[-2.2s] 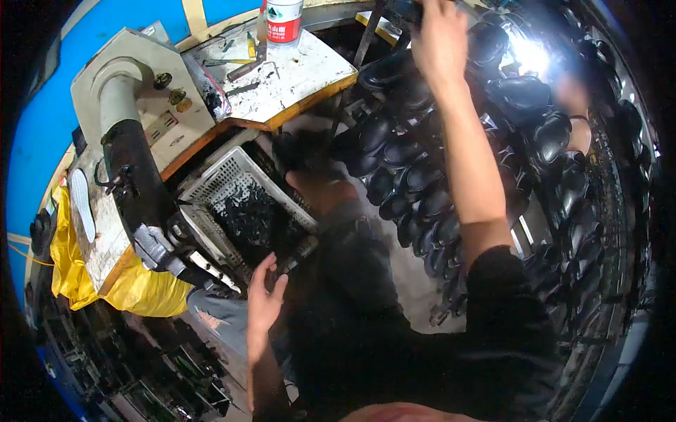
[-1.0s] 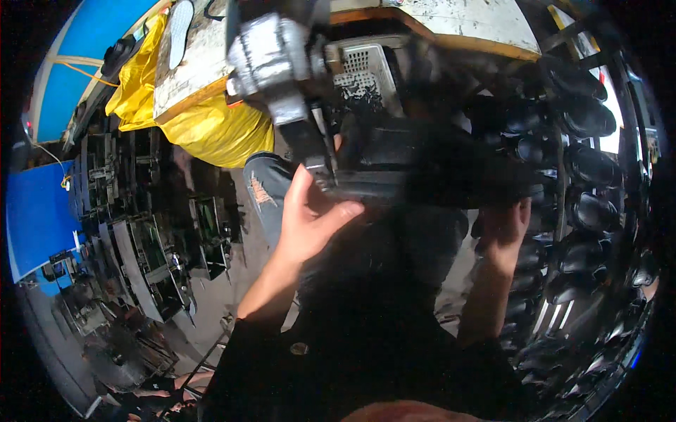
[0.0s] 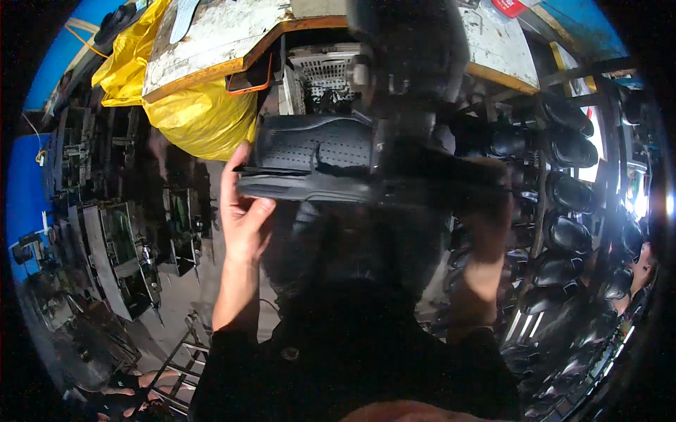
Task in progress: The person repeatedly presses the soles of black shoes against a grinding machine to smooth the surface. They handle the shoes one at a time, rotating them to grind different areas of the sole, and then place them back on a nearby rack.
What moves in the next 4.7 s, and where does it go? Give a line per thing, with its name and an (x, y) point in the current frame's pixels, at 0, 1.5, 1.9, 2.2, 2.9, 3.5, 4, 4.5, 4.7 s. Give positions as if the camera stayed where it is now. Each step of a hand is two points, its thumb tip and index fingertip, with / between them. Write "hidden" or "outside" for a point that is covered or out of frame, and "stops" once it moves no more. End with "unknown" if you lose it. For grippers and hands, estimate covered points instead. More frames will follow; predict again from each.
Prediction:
black leather shoe: (364, 167) (380, 176) (420, 172) (424, 170) (399, 172) (389, 180) (389, 175) (386, 176) (373, 176)
left hand: (273, 197)/(240, 146) (370, 219)/(362, 156) (362, 212)/(353, 151) (341, 200)/(335, 146) (258, 181)/(280, 152) (351, 218)/(347, 129) (373, 220)/(352, 131) (369, 222)/(337, 140) (343, 214)/(307, 143)
right hand: (451, 207)/(473, 157) (384, 213)/(405, 150) (455, 201)/(480, 146) (478, 206)/(509, 147) (445, 219)/(485, 147) (383, 217)/(407, 132) (387, 213)/(421, 145) (407, 215)/(419, 171) (395, 216)/(408, 171)

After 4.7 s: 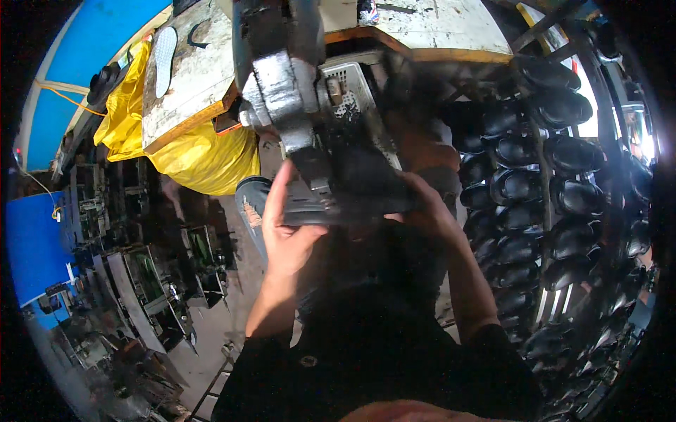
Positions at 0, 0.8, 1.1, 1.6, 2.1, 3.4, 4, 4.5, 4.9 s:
black leather shoe: (357, 185) (361, 183) (381, 181) (416, 163) (642, 138) hidden hidden hidden hidden
black leather shoe: hidden hidden hidden hidden hidden (408, 178) (427, 183) (386, 179) (333, 178)
left hand: (330, 225)/(288, 167) (350, 229)/(313, 170) (348, 226)/(308, 169) (328, 210)/(291, 160) (365, 220)/(369, 193) (351, 220)/(318, 165) (359, 224)/(306, 160) (314, 221)/(270, 174) (267, 217)/(235, 182)
right hand: (390, 218)/(394, 172) (392, 217)/(397, 172) (440, 210)/(448, 156) (492, 193)/(510, 127) (625, 163)/(650, 155) (490, 191)/(489, 172) (507, 178)/(501, 155) (488, 178)/(482, 135) (437, 194)/(432, 145)

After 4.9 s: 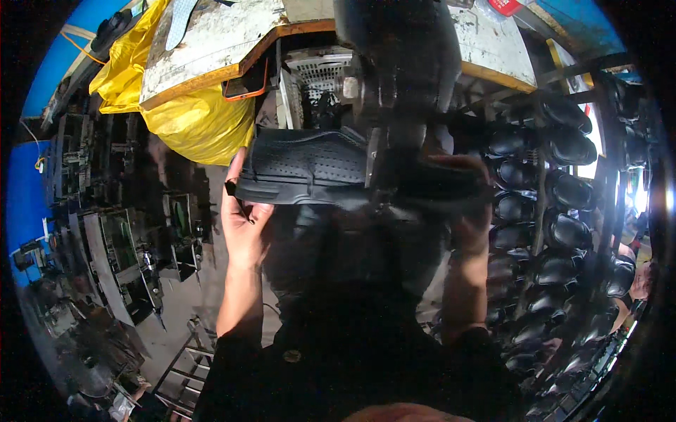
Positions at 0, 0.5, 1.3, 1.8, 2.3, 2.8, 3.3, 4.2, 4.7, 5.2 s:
black leather shoe: (354, 171) (346, 170) (387, 198) (394, 184) (443, 182) (461, 174) (398, 176) (388, 192) (381, 179) (405, 181)
left hand: (273, 200)/(240, 156) (255, 209)/(208, 161) (372, 218)/(368, 171) (368, 221)/(357, 170) (358, 218)/(353, 165) (323, 200)/(322, 152) (253, 197)/(258, 166) (356, 218)/(359, 139) (366, 229)/(343, 151) (362, 225)/(335, 159)
right hand: (456, 207)/(456, 157) (387, 211)/(405, 157) (383, 217)/(399, 166) (395, 224)/(423, 159) (462, 209)/(491, 156) (512, 219)/(548, 146) (439, 214)/(491, 148) (382, 226)/(401, 139) (371, 216)/(393, 164) (434, 213)/(445, 174)

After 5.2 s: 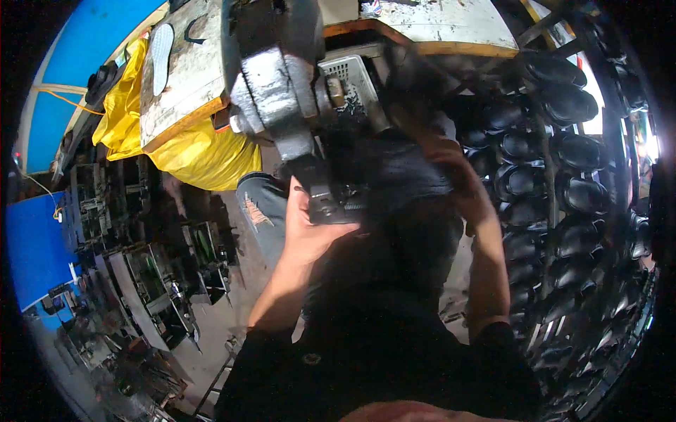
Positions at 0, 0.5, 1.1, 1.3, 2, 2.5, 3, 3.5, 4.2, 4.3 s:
black leather shoe: (386, 177) (407, 173) hidden hidden hidden hidden hidden hidden hidden hidden
black leather shoe: hidden hidden hidden (646, 253) (575, 242) (415, 183) (439, 175) (323, 179) (322, 188) (317, 190)
left hand: (357, 227)/(321, 168) (361, 213)/(345, 171) (341, 157)/(342, 143) (339, 164)/(334, 137) (383, 210)/(386, 179) (363, 231)/(334, 158) (353, 235)/(309, 143) (258, 236)/(224, 169) (336, 225)/(298, 155) (343, 222)/(310, 150)
right hand: (435, 203)/(437, 161) (484, 197)/(493, 155) (633, 224)/(654, 221) (627, 183)/(645, 167) (526, 280)/(559, 264) (488, 193)/(486, 172) (528, 206)/(545, 153) (433, 196)/(443, 133) (361, 215)/(368, 158) (359, 214)/(365, 159)

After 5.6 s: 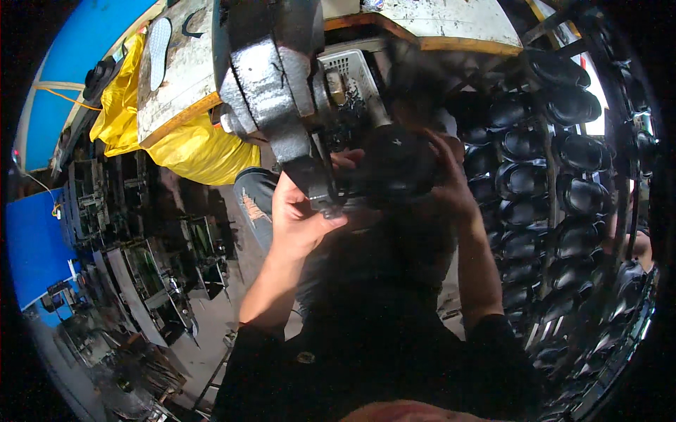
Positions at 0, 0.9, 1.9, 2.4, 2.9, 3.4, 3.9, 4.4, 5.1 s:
black leather shoe: (389, 169) (420, 169) (396, 173) (311, 186) (360, 185) (362, 178) (399, 177) (429, 167) (562, 237)
left hand: (347, 222)/(327, 165) (357, 222)/(336, 165) (271, 208)/(285, 167) (245, 231)/(194, 188) (347, 221)/(321, 152) (356, 230)/(317, 160) (356, 226)/(315, 152) (349, 224)/(319, 154) (339, 149)/(356, 164)
right hand: (418, 200)/(426, 133) (460, 191)/(474, 128) (459, 197)/(483, 121) (370, 221)/(370, 132) (364, 226)/(363, 129) (386, 211)/(390, 167) (455, 205)/(460, 148) (509, 209)/(525, 131) (565, 297)/(595, 272)

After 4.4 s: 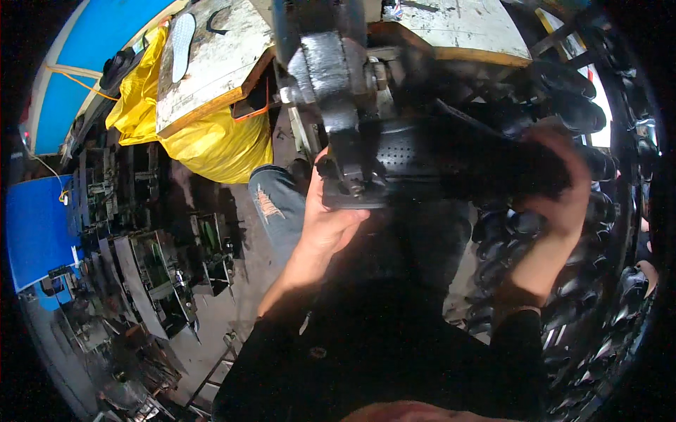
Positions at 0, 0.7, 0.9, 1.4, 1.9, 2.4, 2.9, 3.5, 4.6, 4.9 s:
black leather shoe: (444, 164) (566, 235) (637, 303) hidden hidden hidden hidden hidden hidden hidden
black leather shoe: hidden hidden hidden (636, 298) (632, 312) (437, 208) (454, 180) (370, 169) (355, 180) (368, 181)
left hand: (365, 217)/(339, 151) (356, 150)/(371, 165) (356, 164)/(351, 165) (357, 177)/(356, 160) (398, 202)/(404, 181) (370, 231)/(363, 167) (387, 227)/(352, 131) (296, 220)/(274, 150) (361, 204)/(347, 154) (356, 205)/(343, 165)
right hand: (516, 209)/(531, 135) (568, 296)/(597, 273) unknown

